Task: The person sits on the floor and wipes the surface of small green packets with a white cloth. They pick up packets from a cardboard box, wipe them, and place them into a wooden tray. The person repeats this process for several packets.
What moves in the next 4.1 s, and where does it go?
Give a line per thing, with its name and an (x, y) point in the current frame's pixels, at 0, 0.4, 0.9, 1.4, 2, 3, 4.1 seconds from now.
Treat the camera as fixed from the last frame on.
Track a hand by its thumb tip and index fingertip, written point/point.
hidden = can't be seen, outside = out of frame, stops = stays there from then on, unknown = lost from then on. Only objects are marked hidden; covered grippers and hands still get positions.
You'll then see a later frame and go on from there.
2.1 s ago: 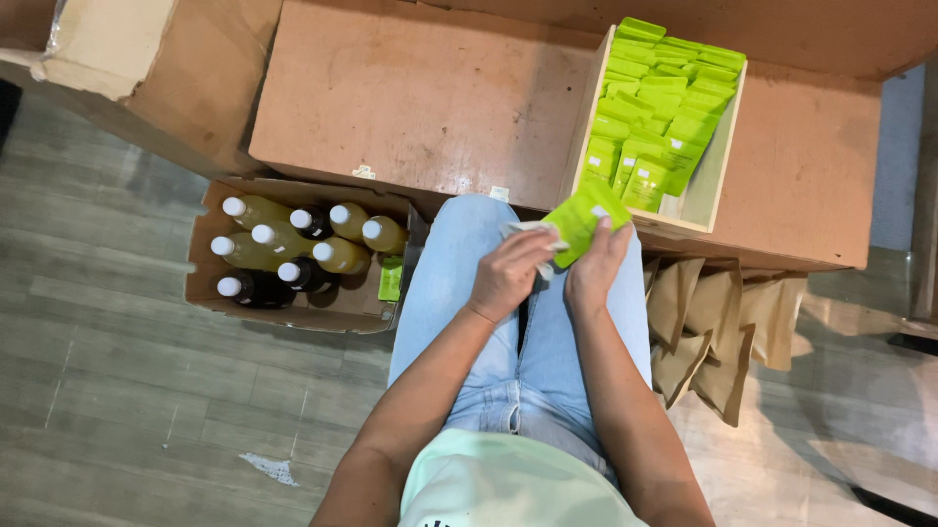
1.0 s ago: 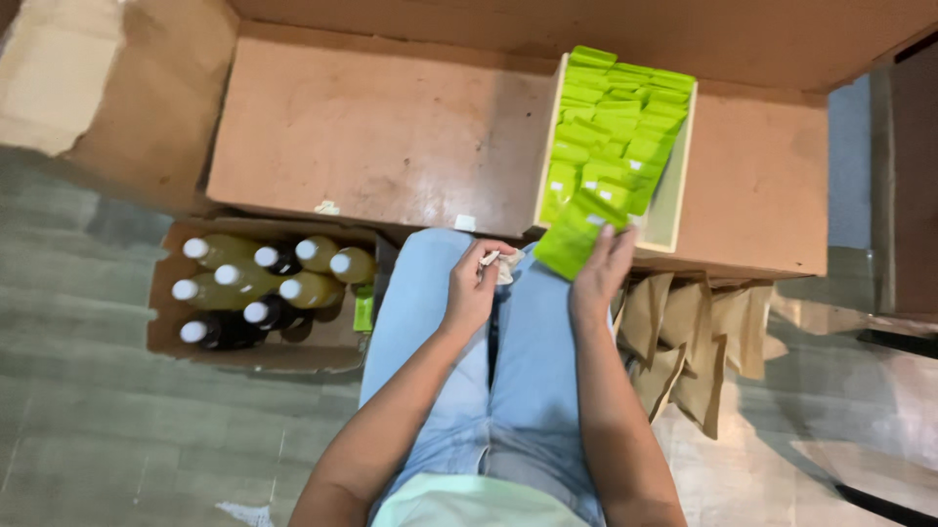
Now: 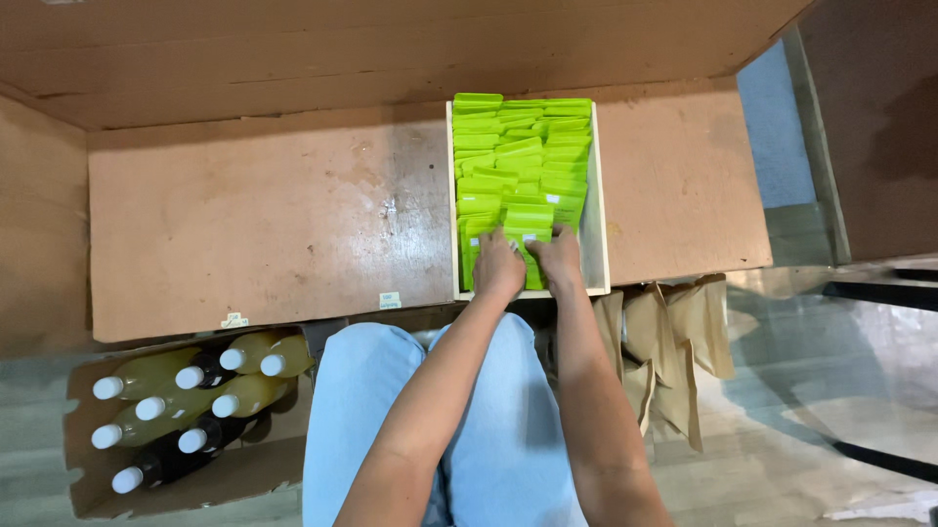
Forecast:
small green packet: (528, 244) (534, 242) (487, 236) (484, 241) (488, 243) (486, 241) hidden
bunch of green packets: hidden hidden hidden (524, 165) (526, 160) (524, 134) (561, 156)
left hand: (514, 252)/(500, 232) (492, 259)/(492, 236) (493, 270)/(496, 285) (491, 270)/(494, 283) (494, 271)/(512, 250) (484, 283)/(519, 248) (480, 268)/(501, 215)
right hand: (523, 241)/(542, 226) (541, 237)/(553, 225) (502, 240)/(518, 215) (496, 236)/(505, 216) (554, 185)/(523, 153) (571, 117)/(549, 99) (501, 269)/(517, 209)

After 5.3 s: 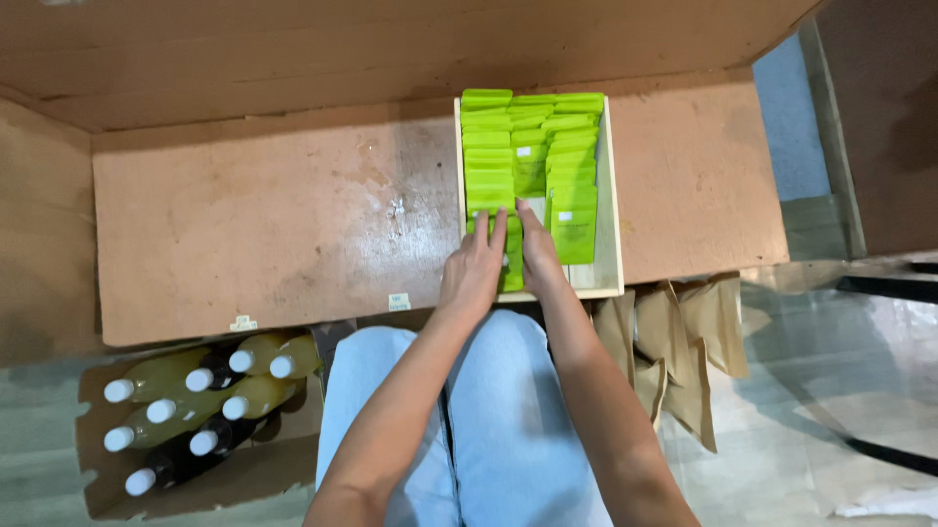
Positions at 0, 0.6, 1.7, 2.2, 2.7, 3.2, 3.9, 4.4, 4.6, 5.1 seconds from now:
white cloth: hidden hidden hidden hidden (517, 125) (515, 124) (542, 202) (556, 244) (551, 245) (552, 257)
bunch of green packets: (531, 135) (531, 135) (530, 130) (541, 129) (551, 117) (549, 106) (582, 179) (582, 216) (581, 219) (578, 225)
left hand: (482, 265)/(501, 213) (510, 264)/(489, 210) (493, 127)/(504, 87) (541, 142)/(528, 72) (537, 116)/(515, 99) (527, 107)/(503, 93) (564, 166)/(545, 154) (559, 205)/(546, 196) (551, 204)/(545, 188) (567, 243)/(534, 184)
right hand: (527, 202)/(519, 201) (527, 164)/(525, 95) (547, 118)/(544, 108) (555, 114)/(550, 101) (590, 113)/(578, 89) (596, 99)/(590, 101) (626, 113)/(613, 80) (566, 269)/(574, 269) (574, 263)/(591, 260) (569, 274)/(583, 274)

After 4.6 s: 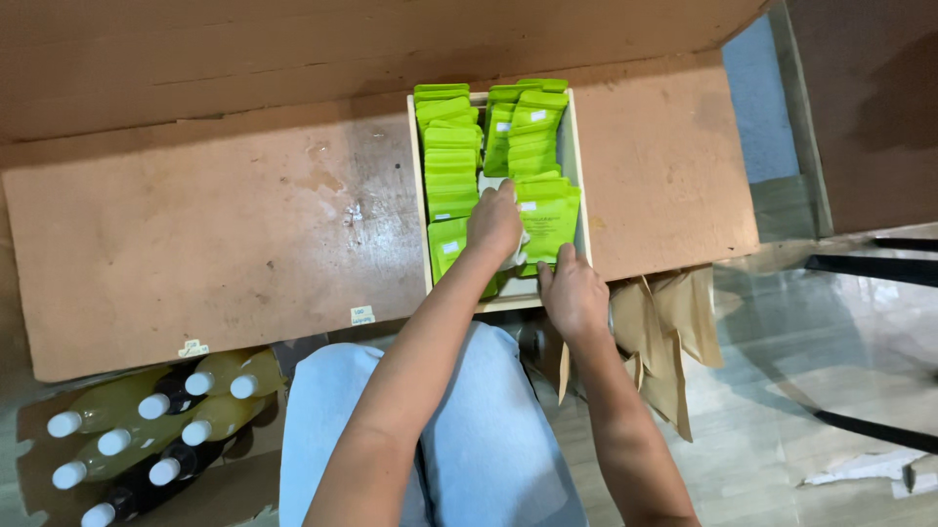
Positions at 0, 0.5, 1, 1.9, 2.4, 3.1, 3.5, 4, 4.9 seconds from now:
white cloth: (517, 250) (518, 264) (526, 271) (528, 205) (513, 218) (514, 251) (513, 265) (446, 270) (393, 291)
bunch of green packets: (547, 222) (544, 229) (549, 221) (533, 249) (533, 249) (551, 227) (547, 227) (541, 243) (541, 243)
left hand: (516, 207)/(508, 189) (533, 250)/(496, 187) (556, 254)/(516, 201) (518, 162)/(491, 127) (511, 187)/(504, 152) (563, 240)/(510, 167) (543, 256)/(509, 191) (454, 253)/(454, 214) (441, 266)/(455, 226)
right hand: (541, 269)/(559, 264) (537, 279)/(552, 278) (551, 270)/(557, 266) (554, 89)/(548, 90) (572, 128)/(560, 123) (512, 278)/(534, 289) (542, 266)/(549, 275) (495, 287)/(503, 241) (483, 191)/(485, 188)

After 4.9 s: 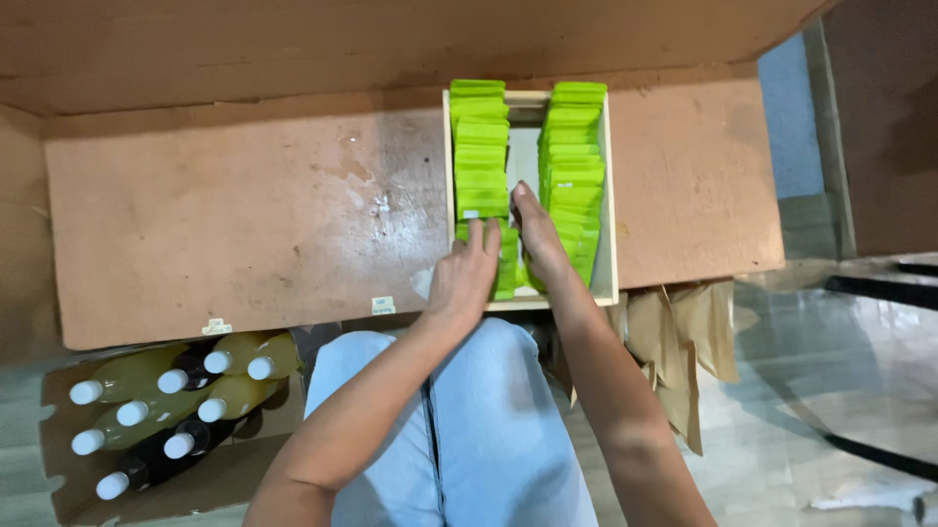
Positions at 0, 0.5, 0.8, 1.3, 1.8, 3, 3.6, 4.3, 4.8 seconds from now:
white cloth: (424, 281) (422, 281) (417, 282) (412, 289) hidden (585, 280) (632, 238) (635, 242) (557, 274)
left hand: (473, 259)/(490, 221) (472, 253)/(481, 224) (466, 254)/(477, 219) (460, 261)/(470, 222) (467, 269)/(455, 224) (583, 231)/(572, 215) (556, 258)/(542, 220) (550, 163)/(531, 156) (554, 195)/(541, 181)
right hand: (518, 188)/(519, 185) (531, 183)/(519, 177) (525, 202)/(514, 195) (529, 142)/(516, 137) (516, 117)/(511, 114) (561, 292)/(573, 239) (623, 244)/(632, 229) (628, 248)/(636, 233) (567, 270)/(548, 253)

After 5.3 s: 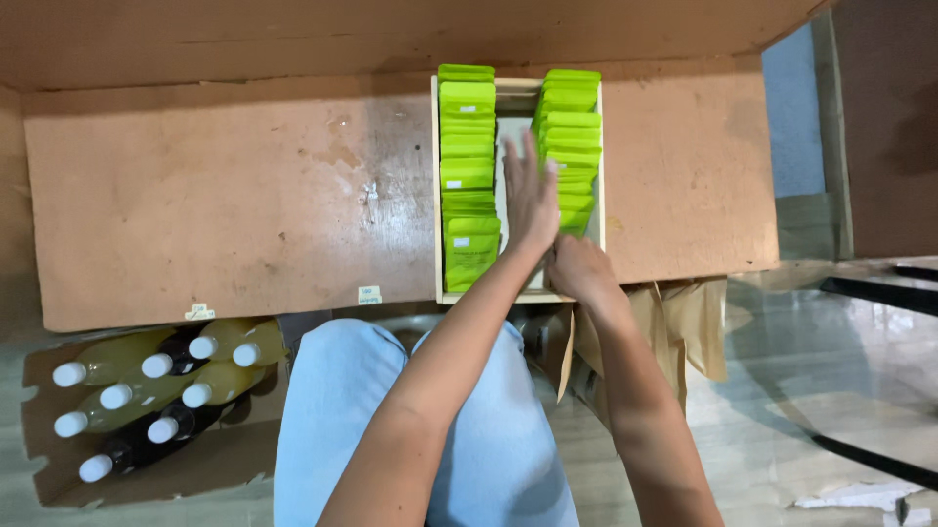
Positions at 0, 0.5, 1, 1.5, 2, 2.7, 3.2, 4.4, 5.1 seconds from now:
white cloth: (550, 269) (553, 243) (319, 376) (177, 433) (204, 403) (224, 417) (214, 428) (215, 432) (347, 462)
small green packet: hidden hidden (290, 385) (290, 385) (290, 385) (302, 367) (314, 364) (231, 401) (374, 410)
bunch of green packets: (573, 214) (562, 244) stops
left hand: (555, 159)/(528, 131) (523, 204)/(511, 166) (327, 389)/(304, 345) (180, 435)/(140, 421) (236, 396)/(233, 390) (289, 385)/(277, 376) (315, 374)/(295, 371) (218, 402)/(221, 380) (358, 399)/(381, 380)
right hand: (554, 256)/(553, 256) (560, 236)/(557, 231) (320, 398)/(314, 360) (175, 426)/(159, 416) (201, 398)/(194, 372) (229, 418)/(220, 408) (212, 424)/(214, 420) (231, 442)/(213, 431) (364, 487)/(340, 473)

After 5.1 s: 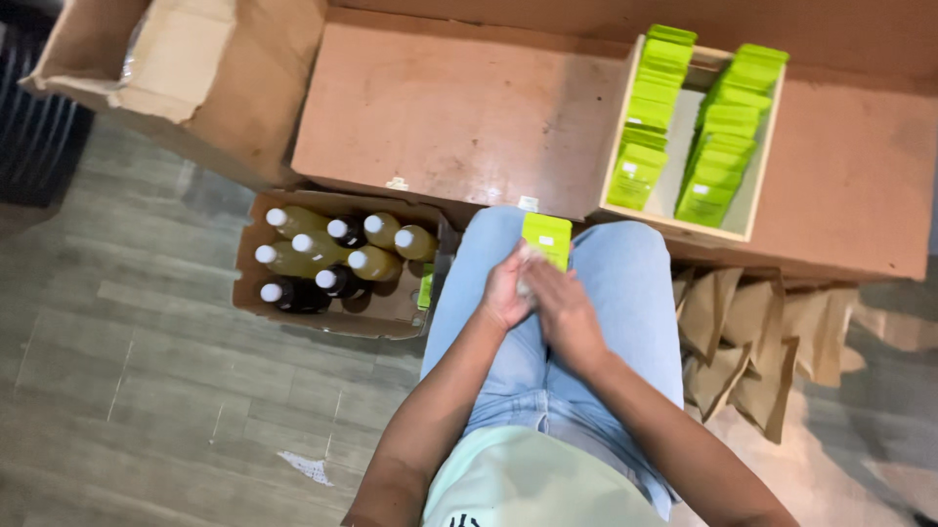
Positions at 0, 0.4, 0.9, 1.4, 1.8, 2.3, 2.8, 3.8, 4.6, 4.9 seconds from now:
white cloth: (529, 266) (541, 235) (555, 242) (549, 245) (553, 247) (604, 249) (593, 245) hidden hidden hidden
small green packet: (545, 249) (544, 262) (544, 255) (540, 256) (545, 256) (570, 253) (557, 262) (543, 265) (548, 255) (546, 247)
left hand: (536, 237)/(555, 230) (531, 239)/(548, 229) (523, 235)/(549, 226) (519, 230)/(553, 228) (520, 233)/(551, 227) (580, 258)/(533, 210) (554, 243)/(564, 213) (531, 225)/(569, 218) (540, 243)/(524, 213) (535, 236)/(556, 216)
right hand: (535, 291)/(522, 273) (555, 247)/(543, 222) (555, 241)/(563, 205) (544, 245)/(553, 204) (547, 277)/(549, 236) (575, 239)/(581, 221) (601, 245)/(601, 220) (517, 262)/(532, 218) (495, 280)/(503, 234) (529, 281)/(543, 237)

